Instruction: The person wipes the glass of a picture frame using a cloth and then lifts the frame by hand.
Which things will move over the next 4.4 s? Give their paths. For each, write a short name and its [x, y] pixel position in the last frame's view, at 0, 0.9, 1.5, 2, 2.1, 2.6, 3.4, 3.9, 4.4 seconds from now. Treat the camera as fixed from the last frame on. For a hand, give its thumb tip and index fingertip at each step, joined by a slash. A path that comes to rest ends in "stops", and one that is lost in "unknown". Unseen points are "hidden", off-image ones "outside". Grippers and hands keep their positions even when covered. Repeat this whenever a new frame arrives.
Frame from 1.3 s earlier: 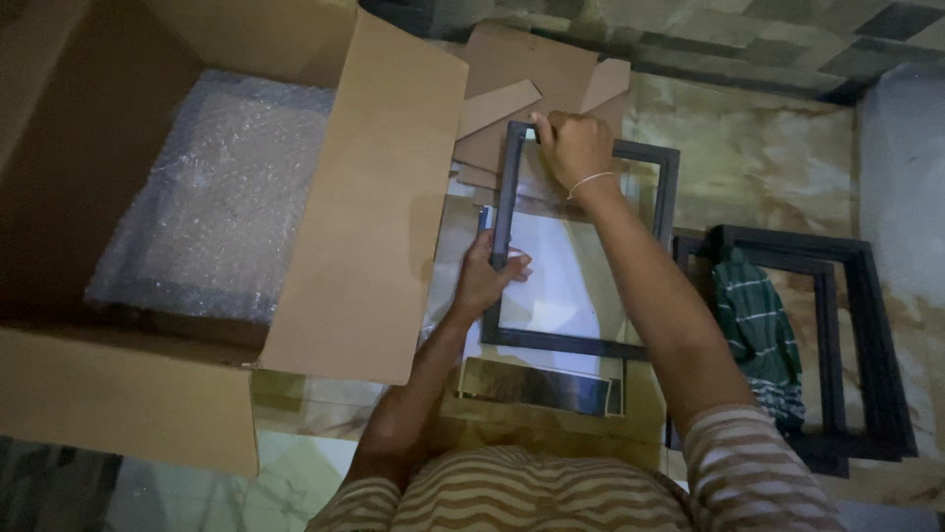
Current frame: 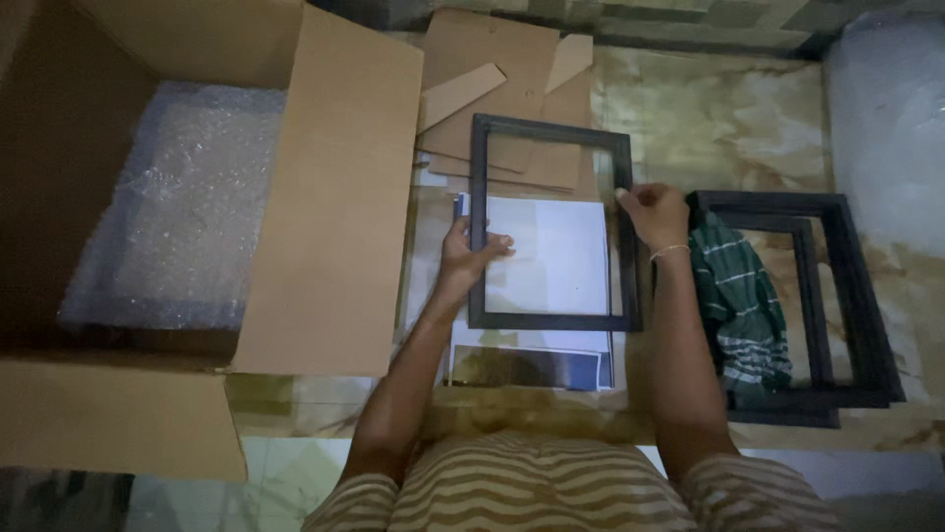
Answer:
left hand: [507, 240]/[486, 223] [471, 222]/[487, 229] [470, 224]/[488, 228] [471, 220]/[487, 228] [471, 219]/[487, 227] [471, 219]/[487, 225] [482, 222]/[489, 224] [475, 224]/[485, 219] [463, 223]/[478, 221]
right hand: [624, 194]/[633, 193] [636, 189]/[628, 190] [631, 187]/[623, 189] [625, 187]/[622, 186] [624, 186]/[624, 182] [621, 195]/[630, 177] [637, 206]/[645, 182] [644, 207]/[649, 187] [637, 220]/[633, 209]

